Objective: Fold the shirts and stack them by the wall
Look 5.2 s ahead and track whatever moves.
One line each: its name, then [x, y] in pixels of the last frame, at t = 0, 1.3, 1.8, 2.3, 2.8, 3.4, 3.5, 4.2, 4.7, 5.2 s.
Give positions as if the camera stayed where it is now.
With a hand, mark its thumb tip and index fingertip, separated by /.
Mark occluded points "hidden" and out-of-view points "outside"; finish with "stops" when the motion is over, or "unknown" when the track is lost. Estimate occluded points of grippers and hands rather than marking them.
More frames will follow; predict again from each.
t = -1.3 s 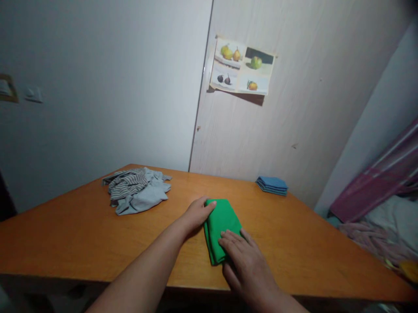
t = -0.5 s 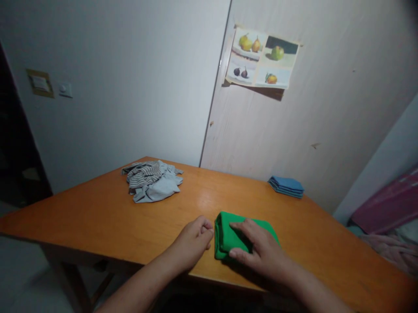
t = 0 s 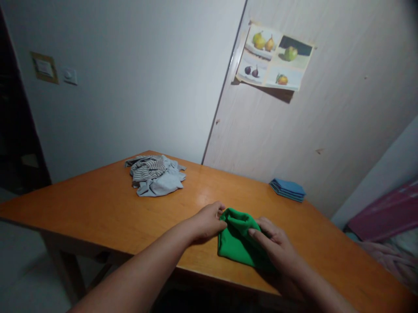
green T-shirt: [244, 240] [250, 238] [250, 238] [250, 238] [252, 239] [253, 240] [254, 240] [249, 239] [249, 242] [250, 243]
left hand: [225, 228]/[229, 216] [227, 222]/[226, 218] [226, 225]/[228, 218] [224, 221]/[225, 220] [226, 220]/[225, 219] [227, 203]/[230, 204] [240, 209]/[241, 209] [242, 236]/[236, 214] [241, 237]/[235, 215] [246, 242]/[244, 219]
right hand: [251, 231]/[247, 236] [244, 259]/[235, 234] [248, 248]/[239, 229] [243, 252]/[234, 231] [239, 249]/[229, 229] [235, 258]/[227, 232] [235, 257]/[228, 231] [300, 238]/[286, 239] [258, 228]/[249, 216] [258, 228]/[251, 220]

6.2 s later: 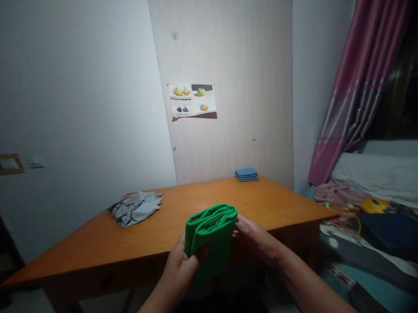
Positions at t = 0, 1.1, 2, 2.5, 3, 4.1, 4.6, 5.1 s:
green T-shirt: [211, 246] [214, 266] [215, 271] [212, 277] [217, 278] [245, 267] [250, 262] [246, 260]
left hand: [206, 248]/[207, 229] [205, 245]/[202, 237] [203, 250]/[199, 235] [205, 250]/[200, 238] [221, 259]/[217, 240] [201, 245]/[216, 246] [224, 258]/[229, 241] [236, 275]/[240, 247]

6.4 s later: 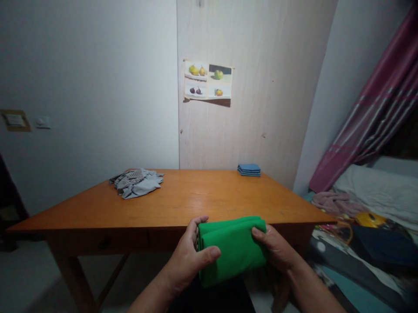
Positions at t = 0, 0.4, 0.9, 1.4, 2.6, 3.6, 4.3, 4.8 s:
green T-shirt: [232, 250] [232, 251] [228, 252] [226, 237] [249, 227] [242, 233] [235, 235] [237, 230]
left hand: [217, 247]/[208, 219] [212, 236]/[208, 228] [212, 238]/[208, 229] [217, 238]/[215, 225] [200, 218]/[202, 211] [215, 225]/[222, 224] [219, 230]/[223, 223] [226, 234]/[225, 225]
right hand: [252, 230]/[241, 226] [253, 238]/[241, 228] [250, 244]/[243, 233] [252, 229]/[249, 250] [268, 224]/[256, 215] [254, 235]/[244, 234] [254, 233]/[240, 234] [252, 233]/[240, 231]

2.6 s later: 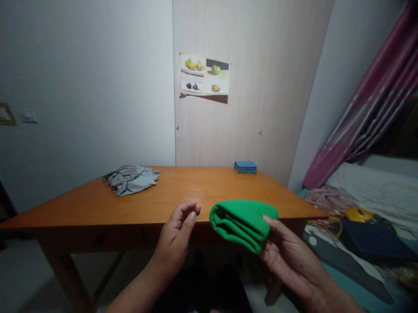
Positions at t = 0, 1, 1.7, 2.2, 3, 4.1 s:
green T-shirt: [244, 223] [238, 228] [230, 230] [232, 226] [233, 207] [257, 173]
left hand: [195, 214]/[198, 207] [211, 221]/[217, 220] [215, 226]/[218, 219] [221, 230]/[221, 221] [226, 214]/[218, 203] [219, 185]/[217, 188]
right hand: [263, 219]/[251, 211] [249, 231]/[239, 229] [249, 229]/[235, 229] [247, 228]/[236, 227] [244, 220]/[236, 218] [259, 176]/[261, 176]

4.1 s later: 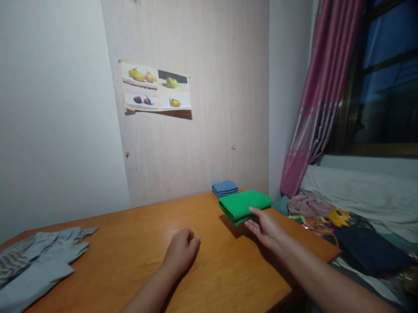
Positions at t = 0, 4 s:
green T-shirt: [244, 205] [226, 182]
right hand: [249, 209]/[251, 208] [226, 192]/[226, 193]

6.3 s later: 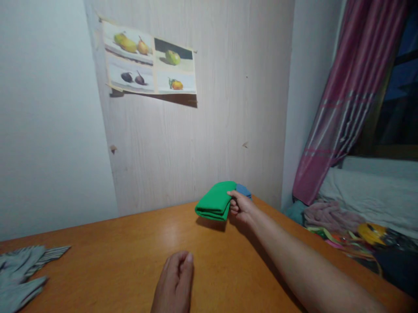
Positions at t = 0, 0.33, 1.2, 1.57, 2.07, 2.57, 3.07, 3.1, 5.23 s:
green T-shirt: [216, 201] [208, 271] [175, 312] outside outside outside [174, 288] [174, 286] outside
left hand: [193, 258]/[194, 264] [185, 254]/[188, 255] outside/[122, 291] outside/[137, 310] outside outside outside outside/[83, 311] unknown
right hand: [228, 193]/[234, 199] [216, 238]/[229, 246] [217, 281]/[219, 276] [193, 296]/[203, 278] [216, 280]/[219, 286] [273, 265]/[278, 269] [261, 259]/[251, 240] [260, 257]/[250, 238] unknown

